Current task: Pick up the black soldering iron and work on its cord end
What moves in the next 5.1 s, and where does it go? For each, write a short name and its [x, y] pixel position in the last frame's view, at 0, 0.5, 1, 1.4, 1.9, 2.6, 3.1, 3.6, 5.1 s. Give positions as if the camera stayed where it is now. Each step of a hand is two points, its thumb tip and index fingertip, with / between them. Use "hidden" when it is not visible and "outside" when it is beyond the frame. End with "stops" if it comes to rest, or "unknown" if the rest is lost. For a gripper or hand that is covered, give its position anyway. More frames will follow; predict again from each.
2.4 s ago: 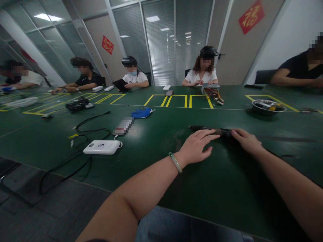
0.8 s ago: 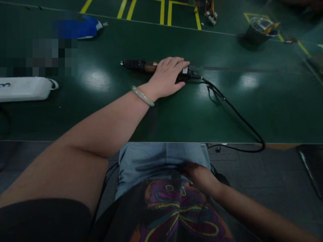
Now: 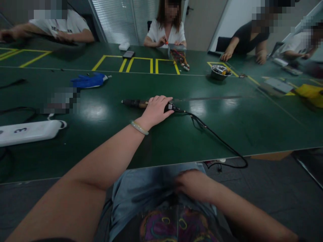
black corded soldering iron tool: [150, 105] [148, 106] [148, 106] [145, 106] [144, 106] [145, 107] [144, 108] stops
left hand: [173, 111]/[174, 99] [173, 116]/[174, 106] [175, 110]/[176, 107] [171, 108]/[173, 104] [172, 108]/[173, 105] [172, 108]/[172, 106] [171, 110]/[171, 108] stops
right hand: [177, 185]/[177, 186] [201, 117]/[201, 120] [190, 100]/[188, 101] [181, 110]/[181, 111] [178, 110]/[179, 110] stops

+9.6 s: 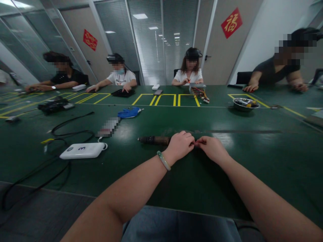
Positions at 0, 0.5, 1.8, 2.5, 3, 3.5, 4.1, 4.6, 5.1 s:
black corded soldering iron tool: [167, 141] [167, 141] [168, 141] [226, 140] [284, 140] [286, 142] [270, 133] [172, 132] [167, 135]
left hand: [194, 145]/[193, 144] [194, 145]/[193, 144] [193, 144]/[192, 143] [197, 159]/[201, 159] [199, 159]/[203, 160] [201, 159]/[204, 160] [203, 160]/[207, 159] [187, 141]/[198, 127] [193, 140]/[193, 132]

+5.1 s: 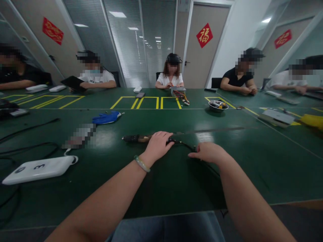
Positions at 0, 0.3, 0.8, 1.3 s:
left hand: [174, 143]/[174, 134] [175, 147]/[172, 140] [174, 146]/[174, 143] [175, 145]/[176, 143]
right hand: [191, 152]/[200, 153] [194, 141]/[196, 145] [182, 148]/[181, 148] [181, 144]/[181, 146]

